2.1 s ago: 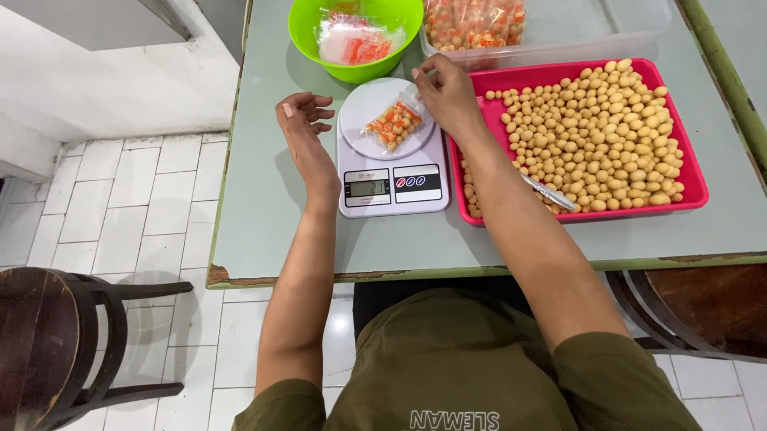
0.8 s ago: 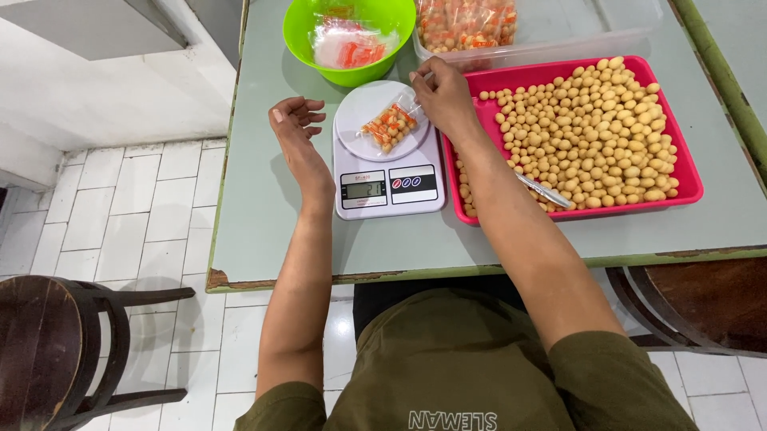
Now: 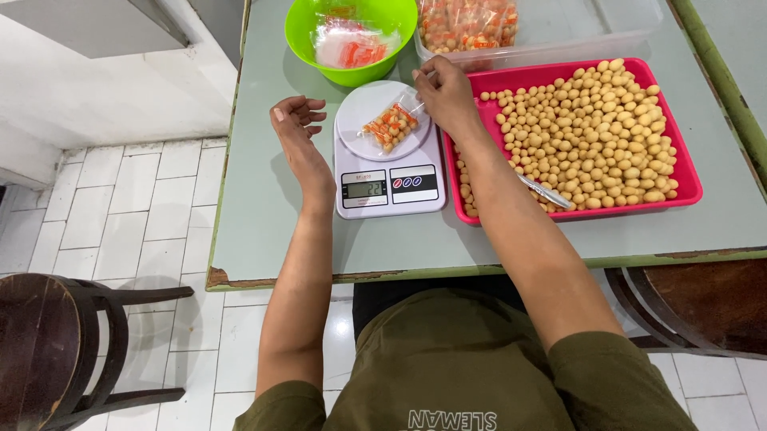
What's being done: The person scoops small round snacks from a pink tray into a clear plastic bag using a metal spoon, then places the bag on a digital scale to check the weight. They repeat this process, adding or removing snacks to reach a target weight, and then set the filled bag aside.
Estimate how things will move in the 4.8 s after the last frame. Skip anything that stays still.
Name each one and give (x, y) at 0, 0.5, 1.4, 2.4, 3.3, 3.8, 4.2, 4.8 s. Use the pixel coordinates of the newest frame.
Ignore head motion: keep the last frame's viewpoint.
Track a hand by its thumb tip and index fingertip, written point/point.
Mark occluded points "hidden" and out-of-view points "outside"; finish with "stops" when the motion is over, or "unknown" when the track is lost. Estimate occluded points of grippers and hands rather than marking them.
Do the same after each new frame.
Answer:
small clear plastic bag of round snacks: (391, 126) (391, 126) (391, 126) (391, 126) (387, 121) (415, 153) (427, 159) (430, 164)
left hand: (280, 115)/(306, 104) (280, 114)/(306, 104) (281, 115)/(307, 105) (280, 114)/(307, 105) (328, 116)/(331, 115) (428, 176)/(425, 149) (427, 195)/(427, 167) (437, 195)/(436, 170)
right hand: (414, 72)/(418, 80) (415, 72)/(419, 79) (416, 73)/(418, 80) (415, 73)/(417, 81) (399, 86)/(401, 67) (427, 125)/(434, 99) (417, 167)/(402, 152) (442, 141)/(422, 150)

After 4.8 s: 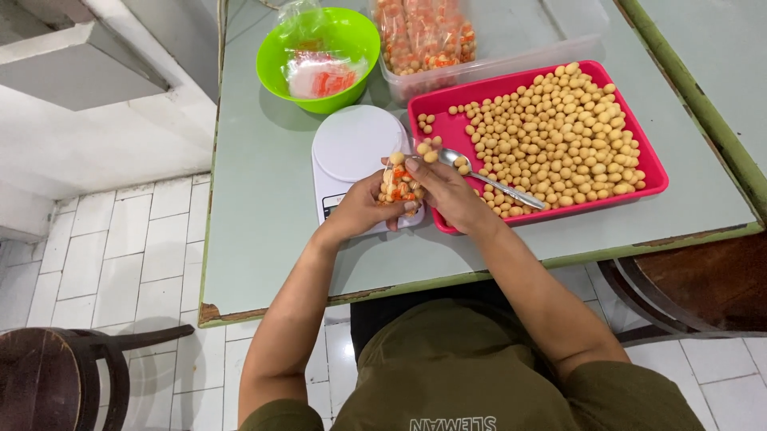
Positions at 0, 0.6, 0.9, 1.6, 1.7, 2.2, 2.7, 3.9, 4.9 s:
small clear plastic bag of round snacks: (400, 181) (402, 178) (378, 164) (350, 153) (350, 154) (349, 153) (350, 154) (349, 153) (367, 164)
left hand: (413, 209)/(410, 186) (416, 204)/(413, 173) (395, 186)/(382, 156) (261, 141)/(287, 134) (262, 141)/(287, 134) (256, 143)/(285, 134) (254, 144)/(284, 134) (253, 143)/(284, 134) (367, 172)/(355, 139)
right hand: (406, 159)/(388, 170) (408, 160)/(394, 144) (374, 151)/(371, 141) (357, 109)/(363, 105) (362, 102)/(367, 102) (365, 99)/(369, 107) (367, 99)/(372, 107) (371, 101)/(376, 107) (366, 131)/(355, 105)

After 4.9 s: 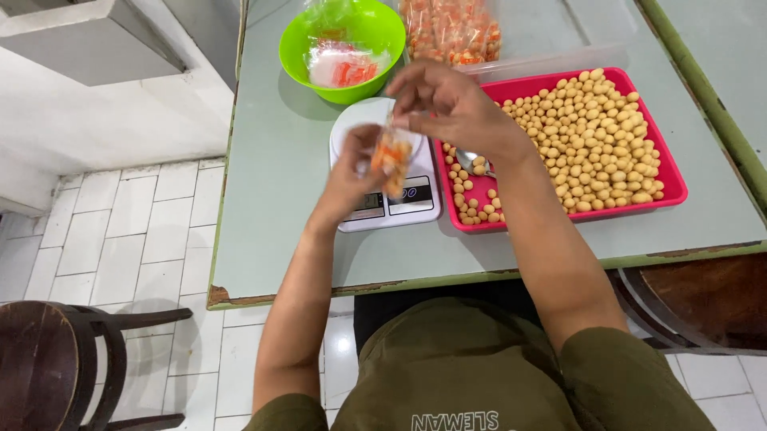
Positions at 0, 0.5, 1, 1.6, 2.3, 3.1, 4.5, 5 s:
small clear plastic bag of round snacks: (392, 157) (407, 179) (414, 182) (429, 173) (430, 171) (364, 137) (374, 153) (373, 153)
left hand: (389, 165)/(379, 131) (417, 190)/(419, 164) (424, 200)/(409, 165) (436, 192)/(430, 160) (430, 189)/(425, 159) (307, 130)/(308, 118) (293, 133)/(310, 125) (294, 133)/(313, 125)
right hand: (398, 123)/(389, 96) (412, 180)/(414, 137) (413, 187)/(418, 173) (443, 156)/(439, 154) (450, 154)/(439, 150) (369, 116)/(370, 113) (391, 113)/(396, 116) (391, 114)/(396, 117)

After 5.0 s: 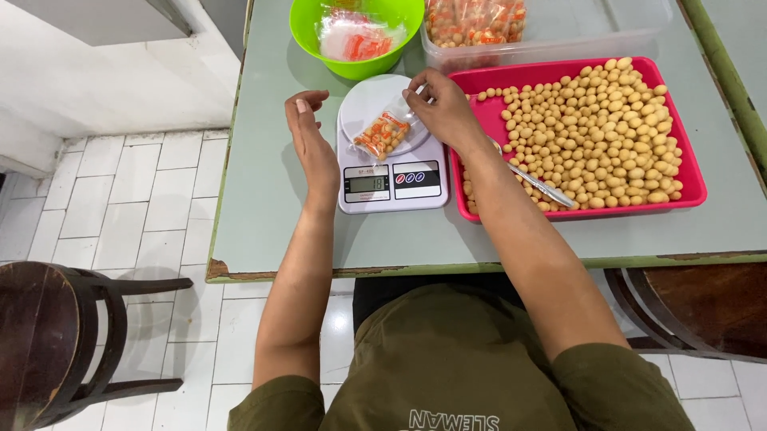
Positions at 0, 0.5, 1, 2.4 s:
small clear plastic bag of round snacks: (383, 133) (384, 132) (390, 123) (544, 16)
left hand: (302, 106)/(323, 99) (302, 107)/(325, 99) (344, 108)/(340, 99) (409, 145)/(414, 131)
right hand: (405, 91)/(410, 95) (406, 90)/(411, 95) (404, 92)/(408, 70) outside

